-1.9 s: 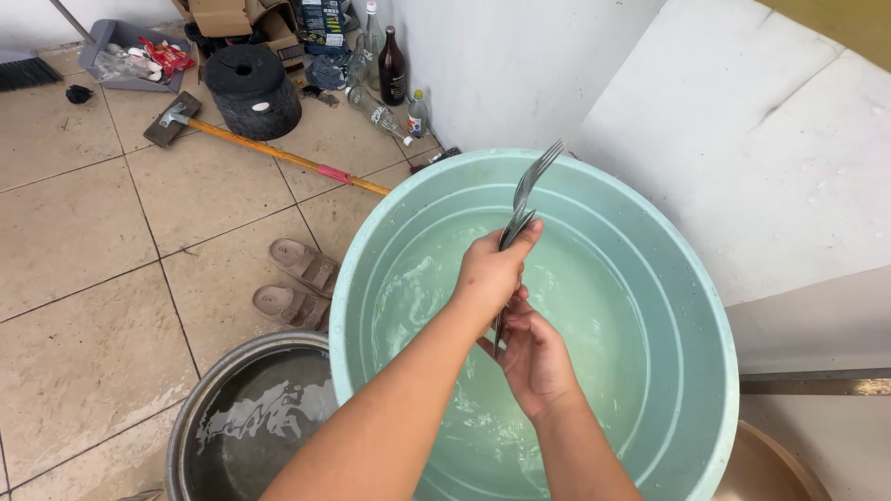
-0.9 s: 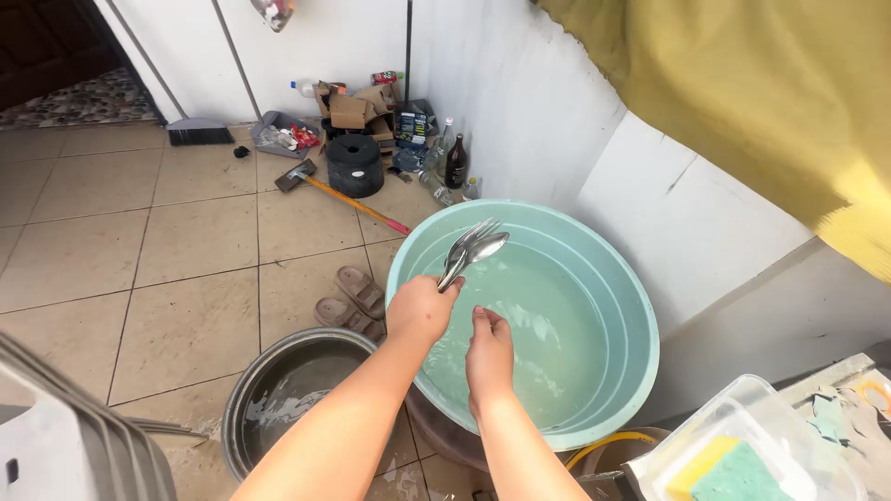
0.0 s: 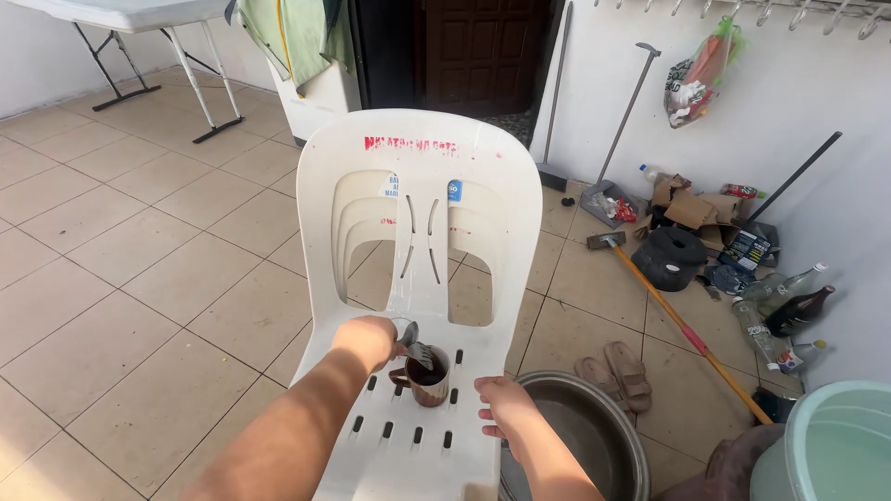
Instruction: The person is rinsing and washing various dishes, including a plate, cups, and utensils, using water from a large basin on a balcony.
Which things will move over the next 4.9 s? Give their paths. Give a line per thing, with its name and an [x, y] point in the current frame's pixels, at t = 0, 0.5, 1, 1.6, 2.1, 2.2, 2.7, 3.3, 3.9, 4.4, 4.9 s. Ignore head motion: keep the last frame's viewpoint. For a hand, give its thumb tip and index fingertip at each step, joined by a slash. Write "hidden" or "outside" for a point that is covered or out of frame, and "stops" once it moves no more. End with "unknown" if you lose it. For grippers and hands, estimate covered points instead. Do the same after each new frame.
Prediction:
bunch of metal forks and spoons: [405, 345] [410, 368] [390, 360] hidden hidden hidden hidden hidden hidden hidden hidden
clear patterned glass mug: hidden hidden hidden hidden hidden hidden hidden hidden outside [835, 494] [884, 494]
left hand: [405, 349]/[383, 357] [391, 392]/[391, 367] [438, 338]/[427, 313] outside unknown
right hand: [480, 384]/[477, 387] [455, 382]/[455, 383] [541, 324]/[535, 317] unknown

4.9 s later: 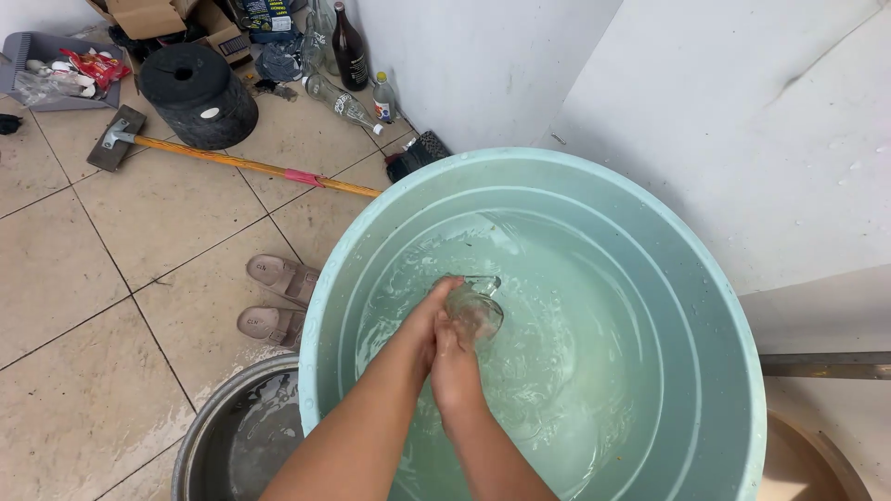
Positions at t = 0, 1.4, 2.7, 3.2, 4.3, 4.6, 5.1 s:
clear patterned glass mug: [473, 312] [472, 335] [545, 344] outside hidden outside outside
left hand: [461, 278]/[481, 304] [460, 296]/[475, 326] [491, 250]/[515, 268] outside/[491, 496] unknown
right hand: [443, 318]/[441, 312] [480, 347]/[490, 337] [581, 330]/[573, 292] outside unknown

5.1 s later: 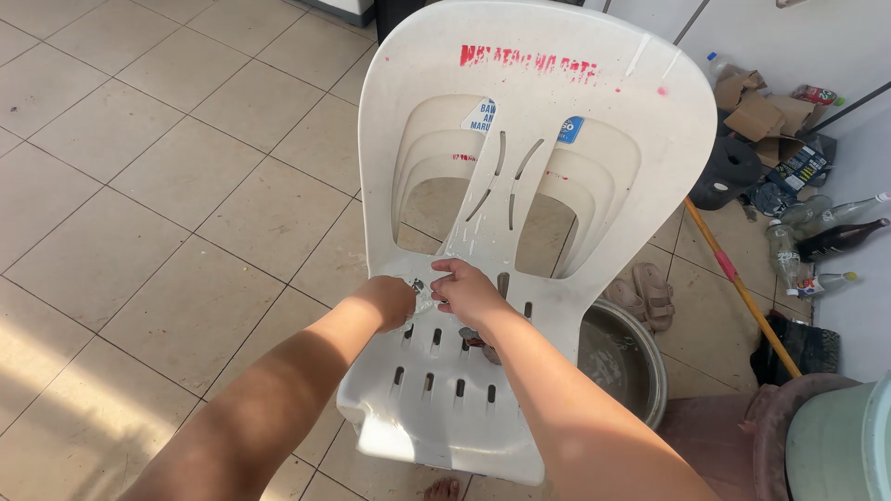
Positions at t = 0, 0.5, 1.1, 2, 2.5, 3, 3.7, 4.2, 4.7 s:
clear patterned glass mug: [415, 296] [423, 322] hidden hidden hidden hidden hidden hidden hidden
left hand: [397, 315]/[398, 319] [415, 339]/[422, 321] outside/[836, 344] outside outside outside unknown
right hand: [441, 284]/[433, 268] [471, 290]/[461, 275] outside outside outside outside outside outside outside

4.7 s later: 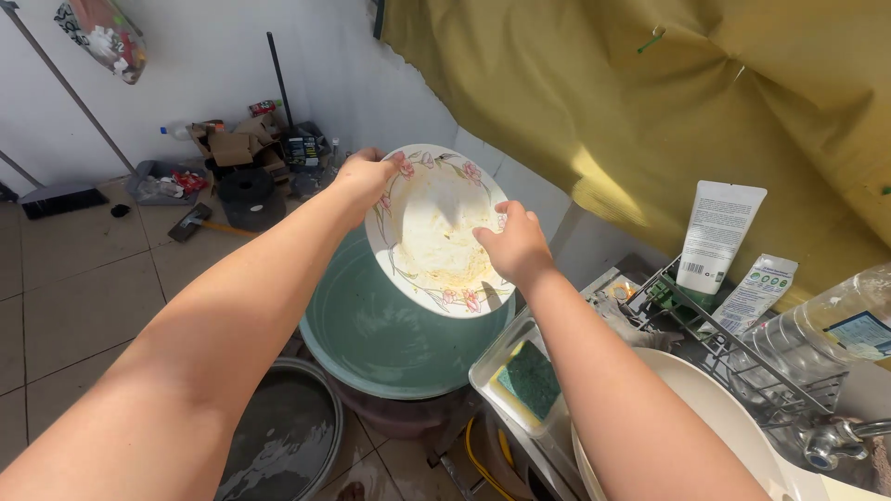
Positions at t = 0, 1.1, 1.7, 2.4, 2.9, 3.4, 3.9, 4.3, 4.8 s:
white plate with pink flowers: [441, 231] [408, 314] [407, 327] [395, 284] [395, 278] [394, 310] [388, 306] [399, 330] [392, 316]
left hand: [403, 156]/[397, 165] [386, 296]/[386, 308] [386, 292]/[387, 311] [424, 302]/[414, 276] [431, 287]/[423, 261] [383, 284]/[385, 304] [378, 278]/[377, 298] [387, 301]/[383, 323] [386, 290]/[383, 310]
right hand: [479, 231]/[503, 209] [388, 312]/[411, 300] [450, 343]/[473, 348] [441, 280]/[443, 292] [446, 273]/[448, 288] [450, 296]/[445, 310] [381, 316]/[402, 298] [393, 318]/[419, 312] [383, 315]/[400, 295]

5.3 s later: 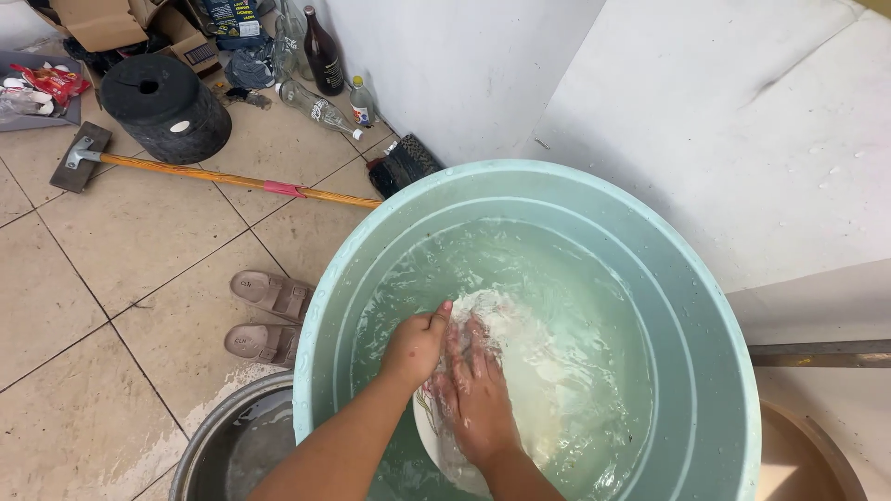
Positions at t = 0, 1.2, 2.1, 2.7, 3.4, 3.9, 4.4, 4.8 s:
white plate with pink flowers: [493, 390] [508, 347] [479, 359] [571, 330] [484, 356] [556, 312] outside outside
left hand: [448, 302]/[441, 340] [412, 302]/[446, 317] [429, 300]/[424, 323] [577, 341]/[538, 340] [454, 355]/[428, 310] [456, 260]/[468, 261] [373, 387]/[384, 365] outside
right hand: [460, 372]/[482, 339] [614, 346]/[593, 347] [478, 376]/[507, 342] [615, 287]/[597, 290] [549, 365]/[545, 363] [656, 328]/[634, 316] outside/[701, 484] outside

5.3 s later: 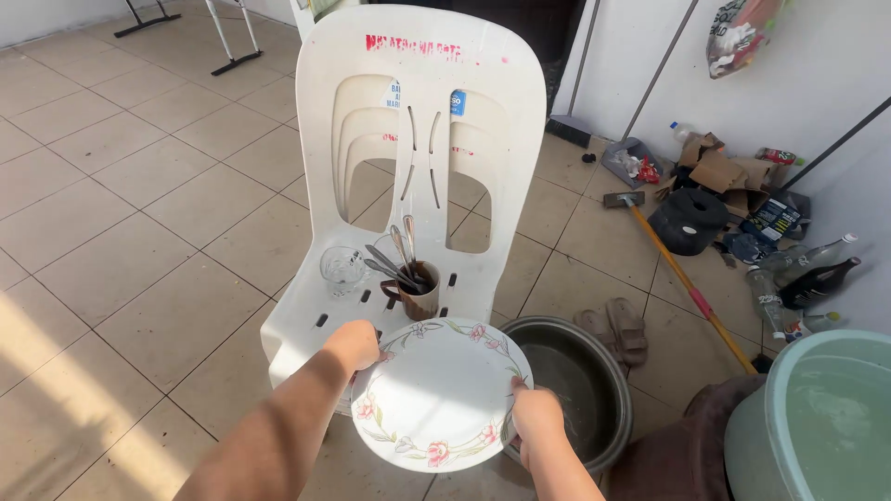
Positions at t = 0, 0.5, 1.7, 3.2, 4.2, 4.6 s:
white plate with pink flowers: [441, 394] [368, 381] [336, 341] hidden hidden hidden
left hand: [393, 354]/[377, 356] [329, 340]/[308, 329] [353, 273]/[328, 284] unknown
right hand: [518, 379]/[509, 389] [429, 382]/[450, 421] [468, 259]/[494, 281] unknown

